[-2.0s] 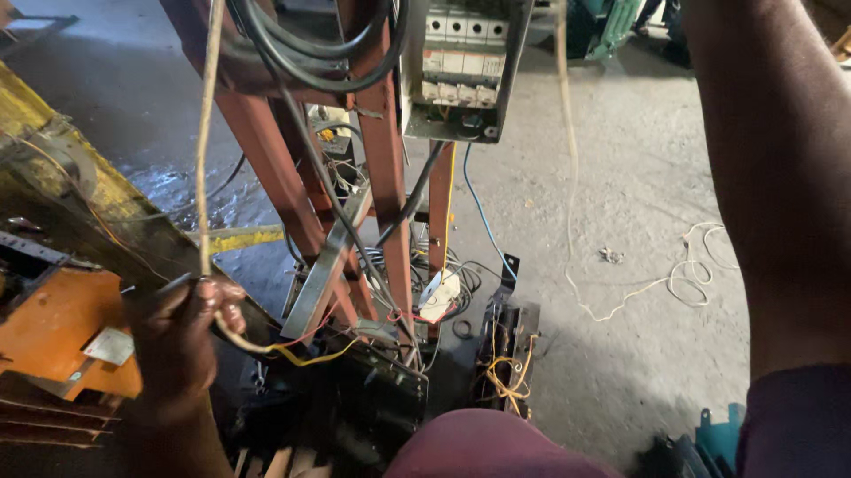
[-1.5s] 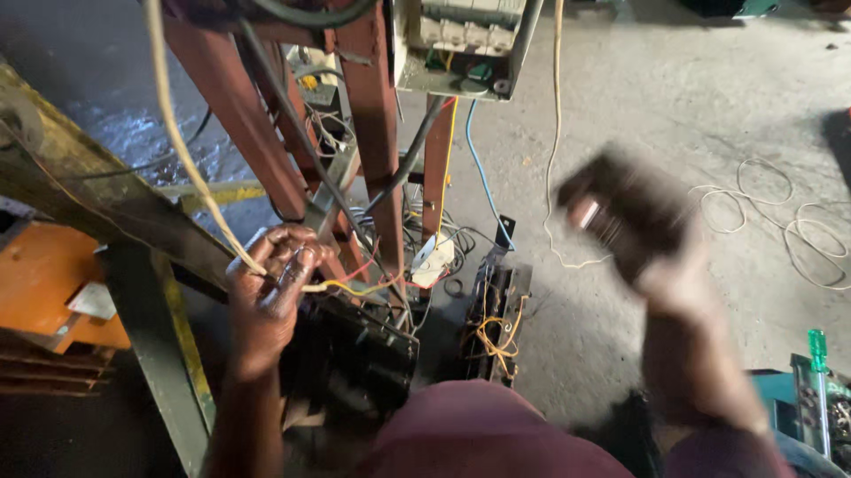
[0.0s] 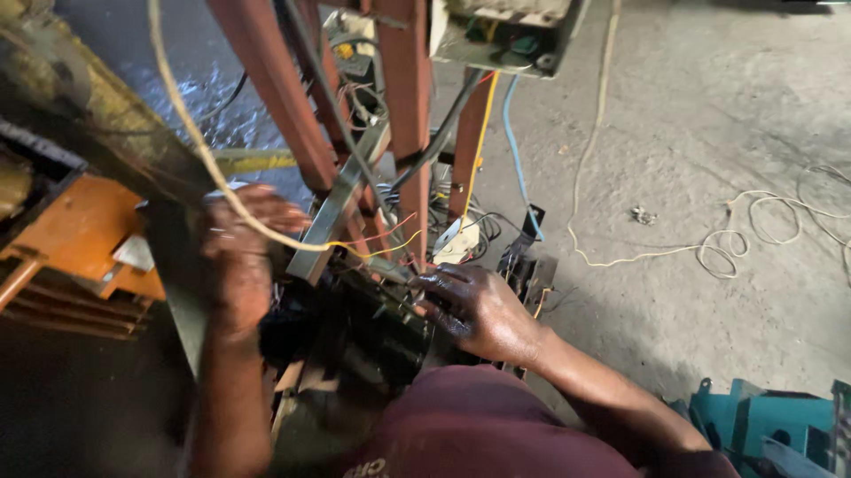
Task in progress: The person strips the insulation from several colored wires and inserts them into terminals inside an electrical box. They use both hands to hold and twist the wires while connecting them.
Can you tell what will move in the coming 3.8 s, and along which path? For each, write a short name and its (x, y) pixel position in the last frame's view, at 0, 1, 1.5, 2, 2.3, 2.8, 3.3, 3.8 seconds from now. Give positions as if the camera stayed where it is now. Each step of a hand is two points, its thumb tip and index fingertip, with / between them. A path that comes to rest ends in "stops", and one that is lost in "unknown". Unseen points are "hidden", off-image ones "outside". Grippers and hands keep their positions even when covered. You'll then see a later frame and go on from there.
beige cable with red and yellow wires: (273, 234) (358, 284) (370, 334) (358, 345) (364, 349) (455, 307) (529, 218) (580, 307)
left hand: (229, 235)/(262, 196) (437, 307)/(446, 272) (457, 240)/(473, 244) (451, 301)/(459, 276) (425, 281)/(432, 266) (419, 154)/(432, 150) (410, 137)/(417, 129) (470, 221)/(476, 211)
right hand: (422, 310)/(417, 284) (473, 303)/(464, 276) (488, 313)/(471, 279) (458, 334)/(440, 304) (463, 326)/(448, 299) (542, 173)/(536, 164) (540, 168)/(534, 139) (530, 270)/(534, 246)

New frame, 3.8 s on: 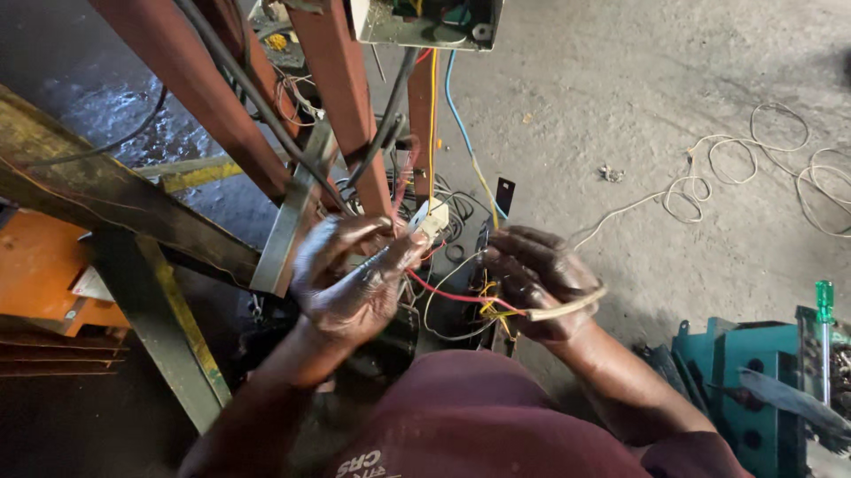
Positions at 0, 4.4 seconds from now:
beige cable with red and yellow wires: (543, 315) (369, 147)
left hand: (417, 241)/(416, 235) (375, 185)/(377, 206)
right hand: (494, 274)/(493, 251) outside

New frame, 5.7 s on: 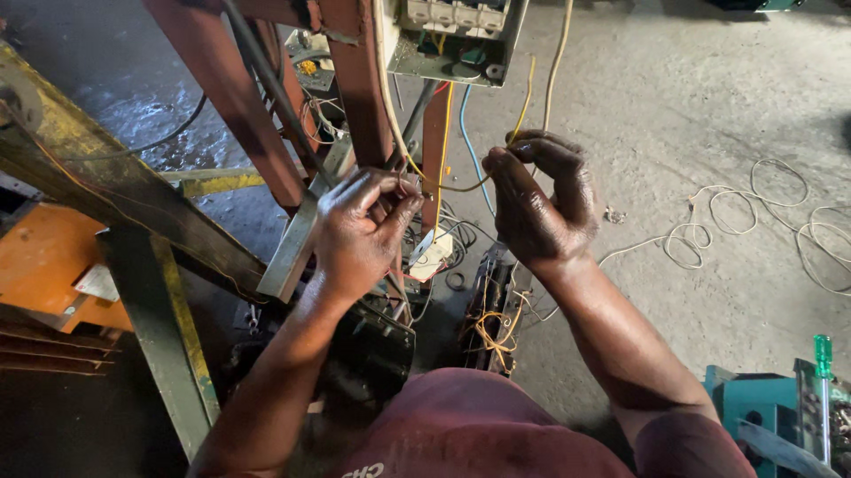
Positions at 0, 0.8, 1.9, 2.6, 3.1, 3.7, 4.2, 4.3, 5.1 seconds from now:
beige cable with red and yellow wires: (400, 143) (379, 140) (369, 138) (365, 137) (368, 141) (300, 142) (307, 147) (306, 133) (377, 135)
left hand: (417, 196)/(409, 189) (367, 196)/(354, 192) (352, 200)/(341, 198) (340, 202)/(325, 203) (341, 204)/(325, 205) (314, 201)/(296, 199) (328, 181)/(315, 179) (332, 191)/(319, 188) (352, 200)/(337, 200)
right hand: (491, 155)/(496, 152) (485, 152)/(479, 133) (481, 140)/(478, 129) (483, 103)/(483, 100) (478, 121)/(477, 118) (454, 124)/(472, 109) (454, 119)/(465, 84) (461, 118)/(473, 92) (496, 75)/(501, 86)

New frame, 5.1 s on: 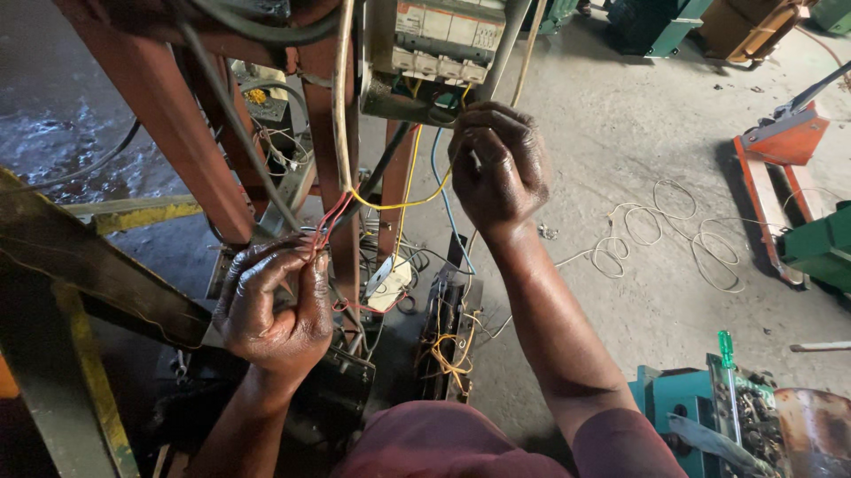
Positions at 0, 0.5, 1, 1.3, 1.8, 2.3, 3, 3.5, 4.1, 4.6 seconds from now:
beige cable with red and yellow wires: (346, 179) (354, 177) (361, 180) (361, 181) (369, 180) (368, 181) (370, 180) (367, 180) (282, 177) (259, 184)
left hand: (318, 246)/(303, 248) (317, 245)/(302, 249) (323, 246)/(309, 248) (323, 246)/(306, 250) (321, 248)/(305, 248) (319, 245)/(304, 247) (321, 247)/(303, 249) (324, 245)/(306, 247) (283, 250)/(273, 248) (309, 245)/(297, 246)
right hand: (465, 122)/(472, 133) (478, 112)/(479, 124) (480, 106)/(486, 120) (476, 100)/(486, 120) (483, 98)/(493, 118) (472, 95)/(487, 109) (474, 99)/(483, 114) (470, 94)/(474, 107) (455, 126)/(456, 121) (436, 189)/(447, 182)

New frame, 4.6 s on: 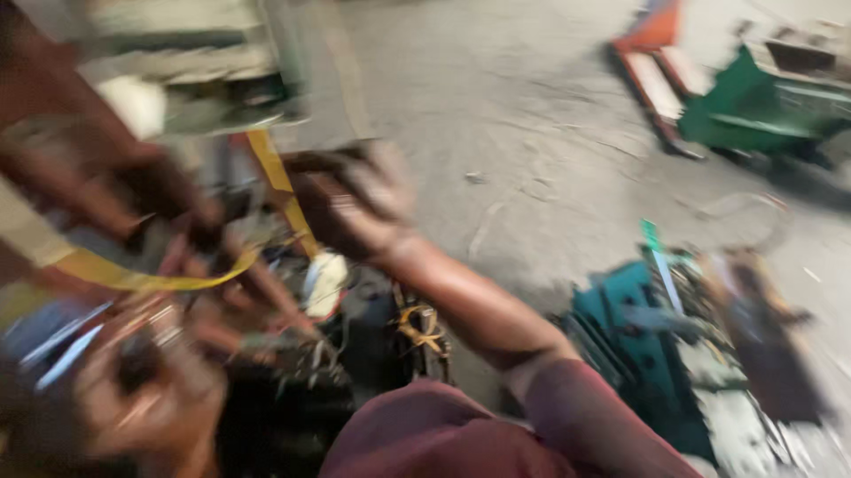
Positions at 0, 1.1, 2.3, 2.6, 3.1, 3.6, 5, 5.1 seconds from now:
beige cable with red and yellow wires: (53, 250) (201, 196) (190, 82) (198, 38) outside (264, 32) (253, 45) (253, 44)
left hand: (171, 291)/(151, 299) (237, 270)/(219, 275) (161, 155)/(132, 170) (143, 131)/(112, 147) (138, 96)/(113, 107) (152, 93)/(128, 101) (117, 97)/(81, 107) (117, 95)/(82, 100)
right hand: (292, 185)/(296, 175) (332, 261)/(325, 248) (301, 56)/(295, 59) (298, 23)/(297, 14) outside (308, 4)/outside (293, 15)/(286, 3) (288, 17)/(286, 5)

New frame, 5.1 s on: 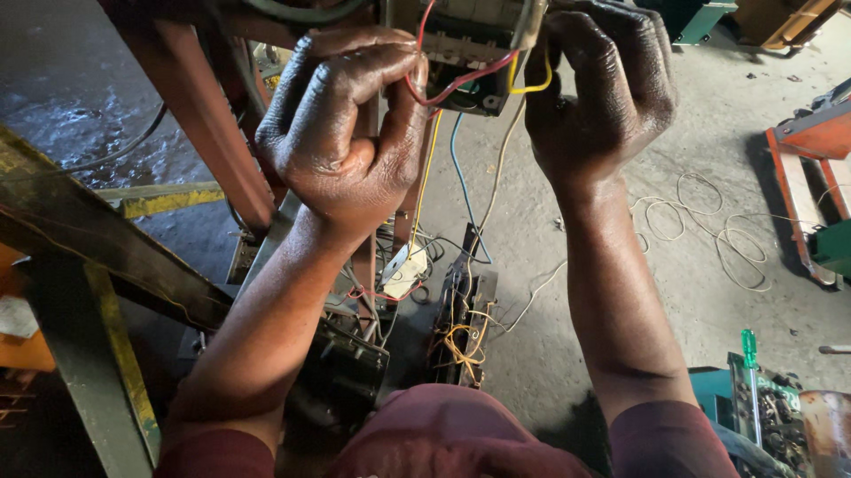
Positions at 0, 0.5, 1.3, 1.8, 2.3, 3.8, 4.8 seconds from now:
beige cable with red and yellow wires: (524, 41) (519, 34) (529, 28) (530, 30) (432, 13) (506, 71) (484, 85)
left hand: (414, 55)/(407, 50) (412, 46)/(407, 52) (418, 61)/(416, 63) (403, 52)/(400, 55) (370, 123)/(350, 126) (379, 173)/(359, 173) (366, 182)/(340, 177)
right hand: (541, 28)/(558, 17) (546, 25)/(558, 16) (550, 22)/(559, 10) (545, 27)/(564, 13) (534, 158)/(543, 152) (480, 222)/(511, 223) (511, 242)/(544, 251)

